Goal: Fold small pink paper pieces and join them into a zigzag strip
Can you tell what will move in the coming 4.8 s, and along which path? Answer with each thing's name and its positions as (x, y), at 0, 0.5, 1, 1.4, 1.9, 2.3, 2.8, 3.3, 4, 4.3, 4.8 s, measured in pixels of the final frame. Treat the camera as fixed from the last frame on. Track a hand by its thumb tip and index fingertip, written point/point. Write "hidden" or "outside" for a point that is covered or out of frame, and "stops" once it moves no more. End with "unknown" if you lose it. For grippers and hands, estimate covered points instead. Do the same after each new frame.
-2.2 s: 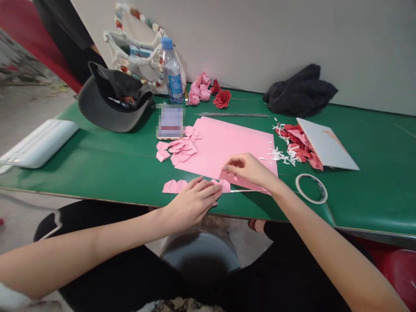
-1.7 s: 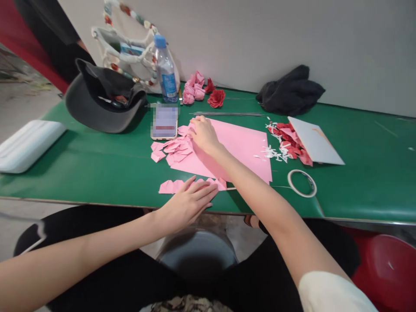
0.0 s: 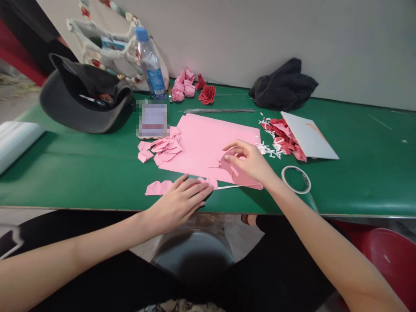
pink zigzag paper strip: (181, 186) (177, 185) (176, 185) (179, 186) (182, 186) (182, 186) (180, 185) (172, 188) (173, 187) (176, 188) (178, 188)
folded pink paper piece: (225, 165) (224, 172) (220, 183) (217, 185) (218, 185) (219, 185) (217, 186) (211, 187) (212, 187) hidden hidden
folded pink paper piece: hidden hidden hidden hidden hidden hidden (223, 160) (224, 166) (226, 185) (222, 187) (222, 187)
right hand: (226, 157)/(224, 153) (221, 167)/(220, 164) (216, 178)/(213, 179) (214, 179)/(213, 179) (213, 180)/(215, 180) (215, 185)/(219, 184) (211, 164)/(212, 157) (222, 167)/(221, 162) (221, 180)/(221, 182) (218, 180)/(219, 182) (217, 181)/(218, 183)

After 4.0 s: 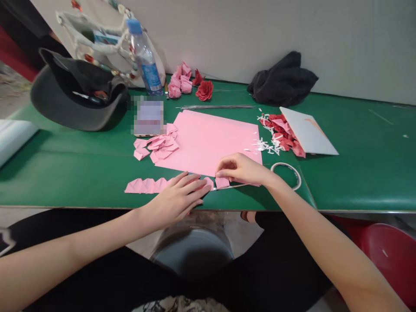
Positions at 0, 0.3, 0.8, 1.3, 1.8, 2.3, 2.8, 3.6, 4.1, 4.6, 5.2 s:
folded pink paper piece: (222, 182) (219, 184) (219, 184) (218, 183) (218, 183) (214, 184) (208, 185) (205, 182) hidden hidden hidden
folded pink paper piece: hidden hidden hidden hidden (169, 129) (169, 129) (169, 125) (217, 181) (216, 184) stops
left hand: (198, 201)/(213, 188) (199, 202)/(214, 188) (201, 203)/(215, 187) (201, 204)/(215, 188) (202, 204)/(216, 187) (200, 207)/(212, 190) (197, 210)/(206, 192) (200, 204)/(210, 189) (200, 204)/(211, 190) stops
right hand: (217, 176)/(217, 179) (215, 177)/(216, 179) (214, 177)/(215, 180) (213, 177)/(214, 180) (219, 181)/(218, 180) (179, 138)/(176, 135) (170, 127)/(171, 122) (213, 174)/(216, 173) (211, 177)/(214, 177) (211, 176)/(215, 177) (210, 170)/(214, 172)

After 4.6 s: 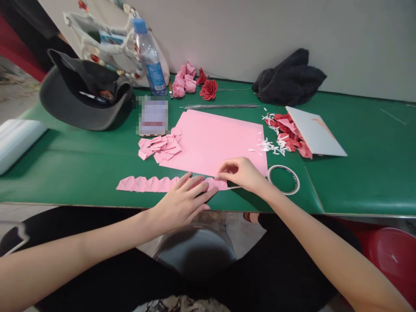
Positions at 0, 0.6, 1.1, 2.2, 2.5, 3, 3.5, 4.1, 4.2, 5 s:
pink zigzag paper strip: (170, 185) (168, 185) (151, 188) (151, 183) (151, 182) (153, 183) (155, 183) stops
folded pink paper piece: (221, 185) (218, 184) (204, 187) (202, 185) (202, 184) hidden hidden hidden hidden hidden
folded pink paper piece: hidden hidden (170, 146) (222, 171) (223, 172) (211, 184) stops
left hand: (207, 207)/(218, 190) (206, 208)/(216, 192) (198, 208)/(200, 198) (198, 202)/(204, 198) (195, 201)/(206, 196) (194, 202)/(204, 199) (194, 201)/(208, 193) (201, 204)/(207, 195) (201, 203)/(207, 193) (205, 210)/(210, 190)
right hand: (216, 177)/(219, 177) (215, 170)/(219, 173) (174, 148)/(172, 151) (222, 175)/(219, 171) (223, 170)/(216, 169) (209, 181)/(208, 180) stops

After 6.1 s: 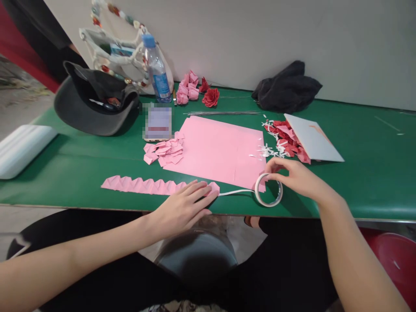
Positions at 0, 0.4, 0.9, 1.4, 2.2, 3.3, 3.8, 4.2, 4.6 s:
pink zigzag paper strip: (161, 187) (144, 190) (132, 178) (129, 178) (126, 180) (124, 180) (130, 180) stops
white tape roll: (268, 190) (284, 176) (308, 173) (302, 172) (291, 187) stops
folded pink paper piece: (214, 189) (202, 187) hidden hidden hidden hidden hidden hidden hidden
folded pink paper piece: hidden hidden hidden hidden (178, 160) (195, 173) (193, 183) stops
left hand: (208, 211)/(218, 194) (204, 203)/(207, 193) (193, 193)/(192, 185) (192, 192)/(188, 190) (192, 200)/(189, 189) (191, 201)/(188, 186) (191, 201)/(188, 189) (191, 198)/(186, 182) (192, 201)/(189, 184)
right hand: (265, 175)/(265, 175) (293, 177)/(295, 178) (302, 163)/(316, 173) (305, 172)/(308, 167) (179, 163)/(177, 166) (190, 167)/(191, 166) (188, 180)/(190, 179) stops

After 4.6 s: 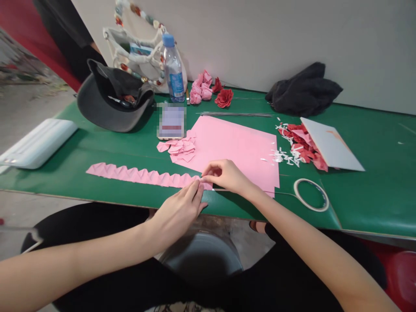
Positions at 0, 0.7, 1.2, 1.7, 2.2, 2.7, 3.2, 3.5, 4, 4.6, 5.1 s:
folded pink paper piece: (162, 146) (162, 146) (162, 146) (156, 150) (154, 151) (154, 150) (155, 149) (166, 148) (225, 181) (218, 184) (218, 184)
left hand: (206, 202)/(203, 185) (206, 202)/(204, 189) (203, 204)/(202, 191) (204, 205)/(203, 189) (204, 206)/(202, 192) (206, 206)/(203, 191) (206, 206)/(203, 192) (206, 205)/(206, 188) (209, 199)/(209, 193) (211, 202)/(211, 191) (212, 201)/(213, 187)
right hand: (202, 180)/(204, 179) (185, 152)/(182, 154) (161, 146)/(157, 147) (160, 151)/(154, 148) (155, 153)/(150, 150) (158, 151)/(153, 148) (160, 153)/(155, 148) (165, 148)/(163, 144) (220, 177)/(223, 174) (214, 179)/(219, 178) (214, 179)/(220, 179)

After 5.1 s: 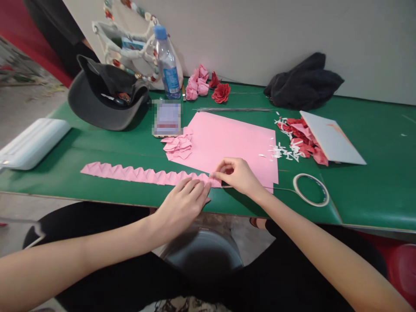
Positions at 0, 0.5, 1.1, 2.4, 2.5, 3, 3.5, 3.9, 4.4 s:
left hand: (208, 199)/(210, 184) (208, 199)/(210, 188) (209, 198)/(213, 187) (211, 202)/(219, 189) stops
right hand: (211, 176)/(216, 176) (211, 177)/(216, 177) (208, 169)/(210, 170) (225, 171)/(225, 171) (225, 168)/(224, 168) (225, 168)/(226, 168) (222, 175)/(222, 176) stops

